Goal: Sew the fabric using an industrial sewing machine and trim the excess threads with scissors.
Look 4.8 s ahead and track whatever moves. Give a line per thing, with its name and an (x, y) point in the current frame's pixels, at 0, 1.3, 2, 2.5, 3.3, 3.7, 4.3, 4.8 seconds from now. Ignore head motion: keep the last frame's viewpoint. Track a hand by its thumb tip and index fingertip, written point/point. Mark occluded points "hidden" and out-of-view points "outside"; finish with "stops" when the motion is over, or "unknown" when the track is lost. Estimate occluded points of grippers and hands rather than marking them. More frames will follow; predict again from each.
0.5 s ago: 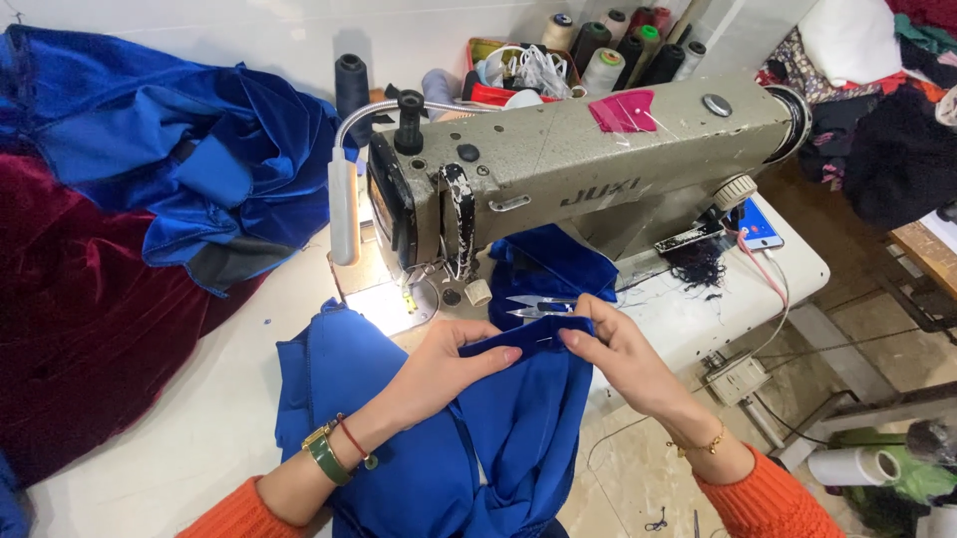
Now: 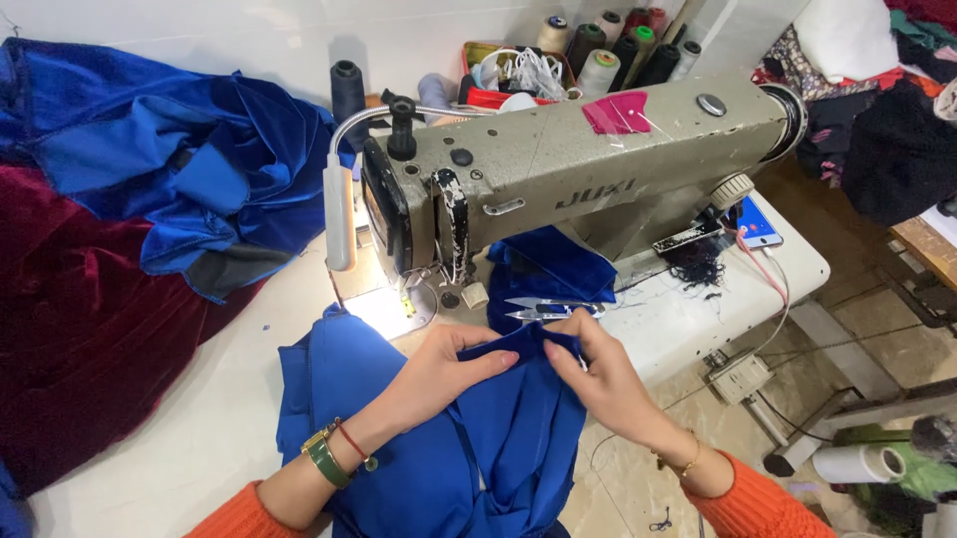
left hand: (517, 352)/(528, 358) (508, 353)/(509, 353) (512, 351)/(521, 346) (507, 349)/(518, 345) (511, 355)/(521, 346) (508, 354)/(512, 338) (507, 351)/(501, 340) (512, 365)/(509, 355)
right hand: (549, 342)/(549, 345) (587, 322)/(608, 334) (560, 321)/(566, 325) (568, 318)/(582, 325) (527, 335)/(532, 331) (549, 330)/(552, 326) (546, 367)/(529, 359) (560, 346)/(536, 357)

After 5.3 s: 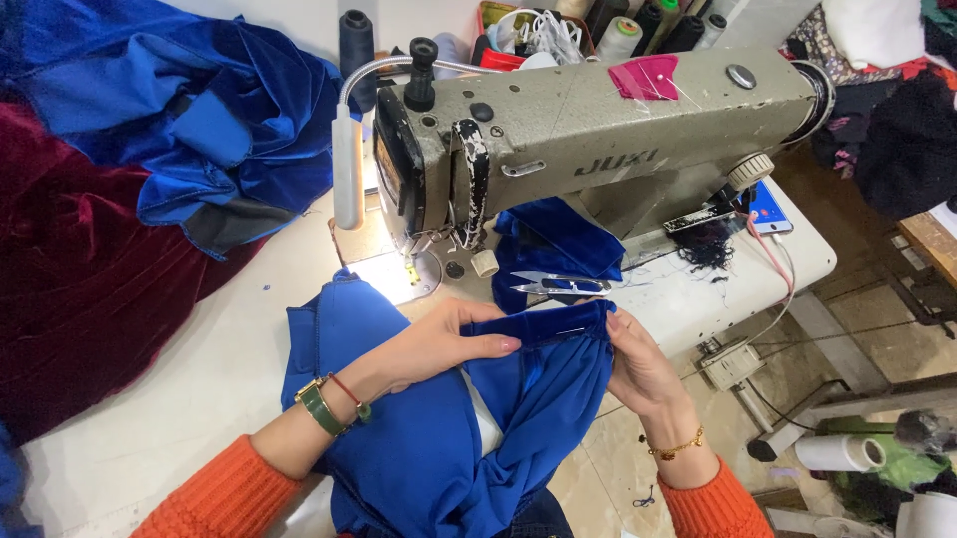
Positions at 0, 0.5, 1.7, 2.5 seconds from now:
left hand: (527, 344)/(534, 336) (524, 324)/(531, 328) (529, 343)/(538, 336) (534, 350)/(536, 343)
right hand: (596, 304)/(579, 311) (586, 305)/(569, 310) (565, 332)/(570, 340) (564, 329)/(555, 331)

